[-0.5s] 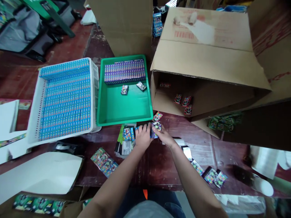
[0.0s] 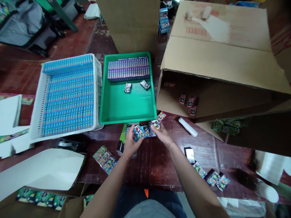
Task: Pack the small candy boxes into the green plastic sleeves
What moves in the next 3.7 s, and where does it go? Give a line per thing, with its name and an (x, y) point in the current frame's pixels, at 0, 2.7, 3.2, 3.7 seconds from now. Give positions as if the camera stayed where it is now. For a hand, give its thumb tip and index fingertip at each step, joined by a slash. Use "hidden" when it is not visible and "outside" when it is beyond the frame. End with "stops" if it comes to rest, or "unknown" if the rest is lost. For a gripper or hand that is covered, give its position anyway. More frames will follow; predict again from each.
long row of blue candy boxes: (67, 64) (69, 71) (66, 90) (46, 119)
right hand: (152, 125)/(154, 119) (84, 60)/(88, 63) (83, 76)/(86, 77) (75, 110)/(82, 113)

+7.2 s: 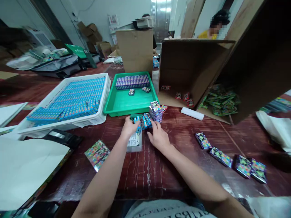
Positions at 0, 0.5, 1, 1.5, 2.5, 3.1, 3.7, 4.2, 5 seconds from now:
green plastic sleeve: (134, 138) (131, 134) (121, 132) (144, 148) (139, 156) (135, 164) (137, 163) (136, 163) (127, 172)
right hand: (149, 134)/(151, 123) (143, 133)/(141, 125) (133, 133)/(131, 123) (150, 137)/(150, 129) (143, 150)/(144, 147) (140, 149)/(136, 146) (139, 145)/(140, 145) (143, 145)/(139, 140) (139, 134)/(136, 122)

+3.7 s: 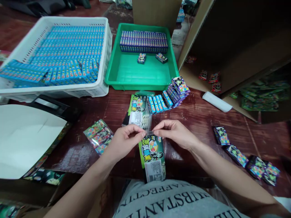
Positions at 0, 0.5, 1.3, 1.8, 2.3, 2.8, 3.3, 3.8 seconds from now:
green plastic sleeve: (152, 156) (152, 158) (139, 165) (136, 146) (173, 144) (176, 138) (170, 138) (176, 136)
blue candy box: hidden hidden hidden (174, 145) (202, 148) (206, 143) hidden hidden
purple candy box: hidden hidden hidden (189, 140) (214, 148) (218, 147) (200, 143) (203, 141)
left hand: (145, 134)/(145, 134) (146, 138)/(147, 138) (140, 139)/(142, 142) (113, 129)/(112, 131) (159, 130)/(150, 129) (162, 124)/(155, 125) (154, 125)/(152, 125) (161, 123)/(157, 124)
right hand: (154, 134)/(154, 132) (162, 136)/(156, 129) (149, 116)/(147, 100) (186, 167)/(172, 133) (206, 165)/(199, 136) (207, 160)/(208, 133) (197, 161)/(199, 130) (201, 158)/(201, 130)

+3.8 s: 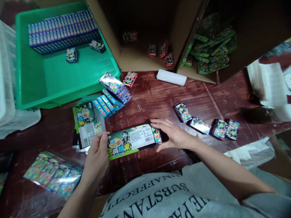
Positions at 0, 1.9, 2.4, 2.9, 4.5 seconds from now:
green plastic sleeve: (130, 140) hidden hidden (121, 157) (124, 152)
red candy box: (130, 79) (130, 79) (154, 126) (152, 147) hidden
green candy box: hidden (170, 120) (163, 129) (162, 144) (152, 140)
right hand: (159, 154)/(151, 125) (168, 129)/(175, 111) (155, 138)/(152, 116) (158, 162)/(145, 143) (159, 152)/(151, 138)

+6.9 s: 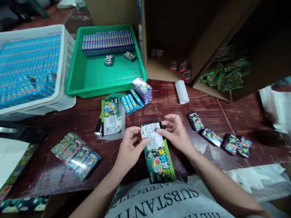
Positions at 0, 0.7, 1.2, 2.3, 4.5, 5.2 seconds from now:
green plastic sleeve: (157, 151) (162, 147) (165, 146) (178, 165) stops
white label sheet: (182, 92) (182, 92) (182, 92) (187, 119) (255, 107) (189, 141)
left hand: (148, 142)/(140, 131) (154, 128)/(155, 127) (161, 128)/(160, 129) (187, 109)/(184, 107) unknown
right hand: (160, 134)/(162, 118) (170, 131)/(167, 125) (173, 126)/(170, 129) (226, 119)/(208, 115) outside (219, 126)/(215, 125)

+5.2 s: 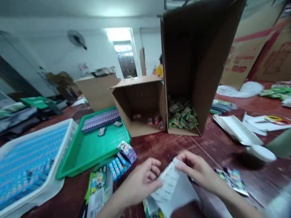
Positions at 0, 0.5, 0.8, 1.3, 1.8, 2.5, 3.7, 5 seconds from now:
green plastic sleeve: (153, 210) (153, 210) (153, 210) (153, 210) (153, 210) (153, 210) (153, 210) (128, 216)
white label sheet: (174, 189) (164, 193) (168, 185) (172, 195) (169, 186) (167, 198) (167, 181) (159, 186)
left hand: (164, 185)/(165, 169) (159, 177)/(162, 167) (158, 178)/(162, 173) (152, 171)/(156, 171) (164, 175)/(159, 171) (154, 171)/(153, 183) (159, 173)/(154, 165) (128, 194)/(123, 184)
right hand: (174, 166)/(176, 165) (172, 173)/(172, 162) (179, 170)/(179, 160) (179, 169)/(174, 169) (174, 174)/(174, 167) (169, 172)/(172, 176) (185, 154)/(184, 144) (157, 175)/(153, 155)

